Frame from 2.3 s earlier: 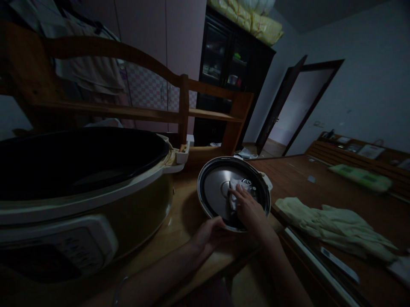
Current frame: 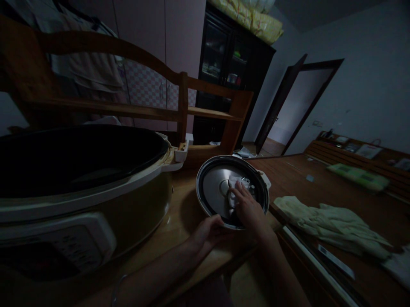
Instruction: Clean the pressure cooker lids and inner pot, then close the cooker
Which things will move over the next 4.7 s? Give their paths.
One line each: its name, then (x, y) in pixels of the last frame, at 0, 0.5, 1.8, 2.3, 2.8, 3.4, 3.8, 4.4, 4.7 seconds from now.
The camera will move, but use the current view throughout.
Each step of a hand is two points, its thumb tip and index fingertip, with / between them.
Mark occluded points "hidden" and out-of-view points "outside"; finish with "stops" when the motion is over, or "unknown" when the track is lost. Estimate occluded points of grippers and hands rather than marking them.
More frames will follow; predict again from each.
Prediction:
white cleaning wipe: (234, 187) (234, 187) (232, 188) (232, 188) (239, 179) (218, 187) (226, 177) (233, 179) (237, 183)
right hand: (243, 205)/(230, 189) (243, 205)/(229, 190) (241, 203)/(228, 189) (240, 204)/(228, 190) (241, 191)/(231, 176) (224, 201)/(216, 181) (224, 188)/(221, 173) (231, 191)/(230, 177) (238, 196)/(234, 181)

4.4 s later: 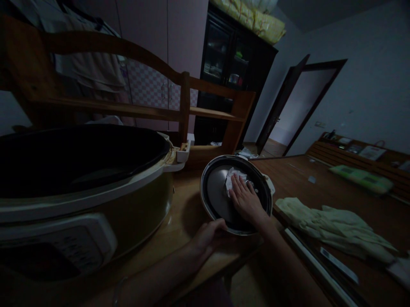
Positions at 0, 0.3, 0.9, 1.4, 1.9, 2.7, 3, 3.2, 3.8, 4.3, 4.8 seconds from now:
white cleaning wipe: (234, 180) (239, 184) (247, 189) (243, 175) (219, 180) (229, 185) (237, 183) (241, 185) (250, 202) (242, 206) (226, 201)
left hand: (227, 227)/(231, 227) (228, 227)/(232, 227) (230, 229)/(236, 232) (230, 231)/(237, 233) (229, 230)/(235, 231) (230, 230)/(234, 231) (229, 229)/(233, 230) (229, 229)/(234, 230) stops
right hand: (232, 192)/(232, 178) (240, 197)/(236, 182) (249, 204)/(243, 190) (247, 187)/(240, 173) (218, 191)/(213, 176) (233, 196)/(225, 181) (236, 194)/(235, 181) (243, 199)/(238, 184) (257, 218)/(244, 202) (245, 222)/(235, 206) (229, 219)/(219, 202)

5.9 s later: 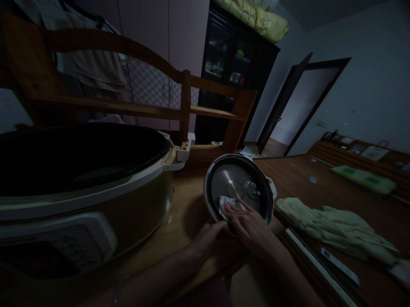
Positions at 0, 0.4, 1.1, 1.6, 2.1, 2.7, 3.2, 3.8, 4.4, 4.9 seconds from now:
white cleaning wipe: (227, 206) (251, 205) (250, 210) (241, 218) (226, 210) (223, 202) (246, 196) (249, 205) (243, 205) (246, 194)
left hand: (230, 227)/(233, 230) (232, 229)/(238, 229) (232, 227)/(235, 228) (231, 228)/(234, 233) (232, 226)/(236, 230) (224, 223)/(225, 224) (226, 224)/(230, 224) (231, 228)/(236, 231) (231, 227)/(234, 232) (230, 227)/(234, 229)
right hand: (231, 219)/(218, 210) (255, 218)/(245, 207) (245, 215)/(244, 220) (240, 212)/(242, 224) (231, 212)/(224, 222) (229, 210)/(221, 206) (247, 206)/(242, 202) (245, 211)/(245, 210) (244, 216)/(238, 204) (248, 213)/(242, 192)

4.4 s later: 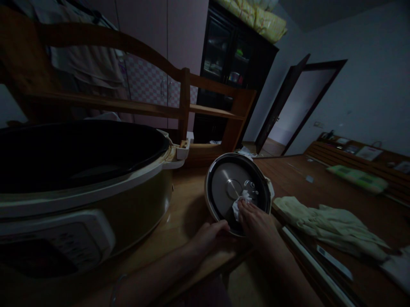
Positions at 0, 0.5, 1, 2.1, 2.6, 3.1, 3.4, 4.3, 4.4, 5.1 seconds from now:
white cleaning wipe: (242, 204) (244, 193) (240, 182) (211, 189) (221, 201) (242, 196) (242, 190) (223, 173) (216, 177) (213, 197)
left hand: (229, 225)/(233, 230) (229, 224)/(232, 227) (227, 222)/(229, 224) (223, 220)/(230, 221) (223, 221)/(227, 220) (225, 223)/(230, 221) (225, 222)/(230, 222) (225, 223)/(229, 224) (225, 223)/(229, 223) (224, 221)/(227, 220)
right hand: (243, 214)/(236, 202) (246, 211)/(240, 191) (241, 197)/(235, 179) (215, 208)/(207, 191) (226, 214)/(216, 205) (243, 207)/(237, 201) (243, 201)/(236, 191) (217, 188)/(217, 172) (211, 194)/(209, 176) (219, 211)/(207, 202)

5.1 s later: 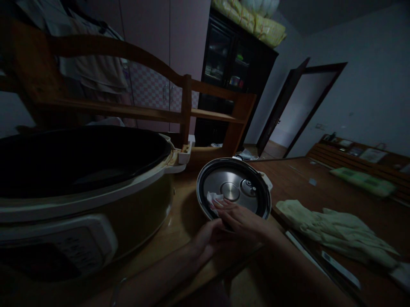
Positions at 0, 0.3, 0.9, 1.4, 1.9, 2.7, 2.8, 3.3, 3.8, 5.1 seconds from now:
white cleaning wipe: (215, 201) (222, 206) (247, 207) (250, 199) (247, 186) (231, 178) (226, 178) (212, 191) (218, 202) (234, 210)
left hand: (225, 225)/(229, 225) (225, 227)/(228, 226) (228, 230)/(233, 229) (230, 232)/(236, 233) (230, 231)/(235, 232) (229, 228)/(230, 230) (228, 229)/(231, 229) (224, 226)/(229, 226) unknown
right hand: (220, 215)/(209, 206) (230, 219)/(217, 212) (250, 218)/(242, 215) (252, 214)/(244, 201) (246, 199)/(241, 186) (226, 193)/(226, 175) (221, 195)/(219, 177) (214, 208)/(204, 197) (222, 216)/(211, 204) (239, 212)/(232, 217)

